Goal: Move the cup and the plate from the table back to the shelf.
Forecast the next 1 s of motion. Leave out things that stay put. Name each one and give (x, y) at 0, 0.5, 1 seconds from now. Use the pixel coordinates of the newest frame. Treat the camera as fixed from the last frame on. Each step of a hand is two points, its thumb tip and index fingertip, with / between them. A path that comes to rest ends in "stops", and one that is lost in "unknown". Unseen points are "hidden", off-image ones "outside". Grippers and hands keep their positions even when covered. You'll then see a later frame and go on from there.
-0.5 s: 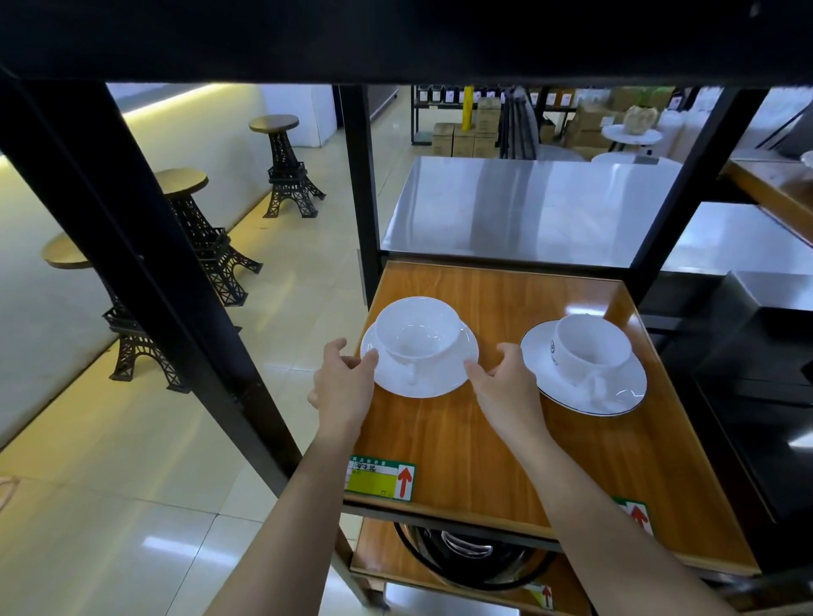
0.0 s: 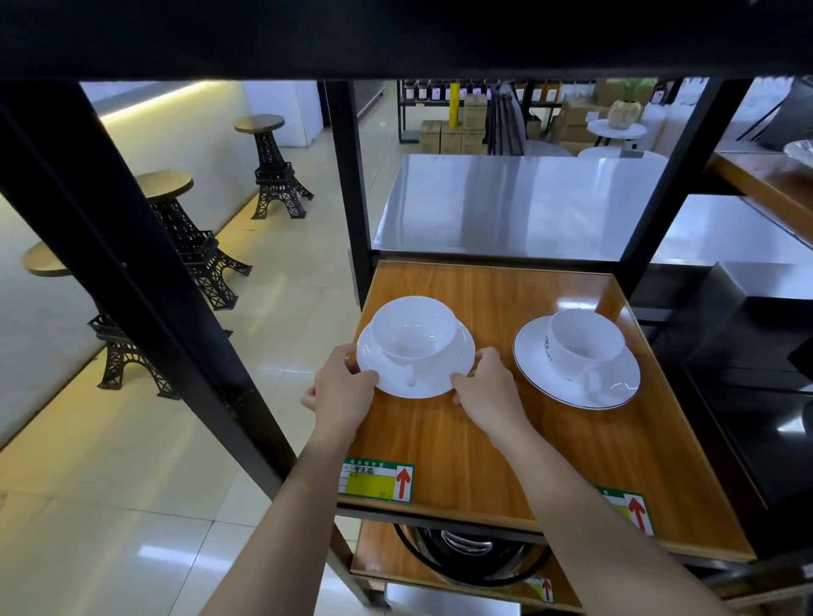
white cup: (414, 330) (432, 333) (432, 333)
white saucer: (415, 357) (433, 361) (431, 360)
left hand: (363, 368)/(356, 342) (391, 366)/(375, 350) (383, 356)/(367, 348)
right hand: (449, 372)/(468, 354) (470, 373)/(488, 357) (481, 368)/(503, 352)

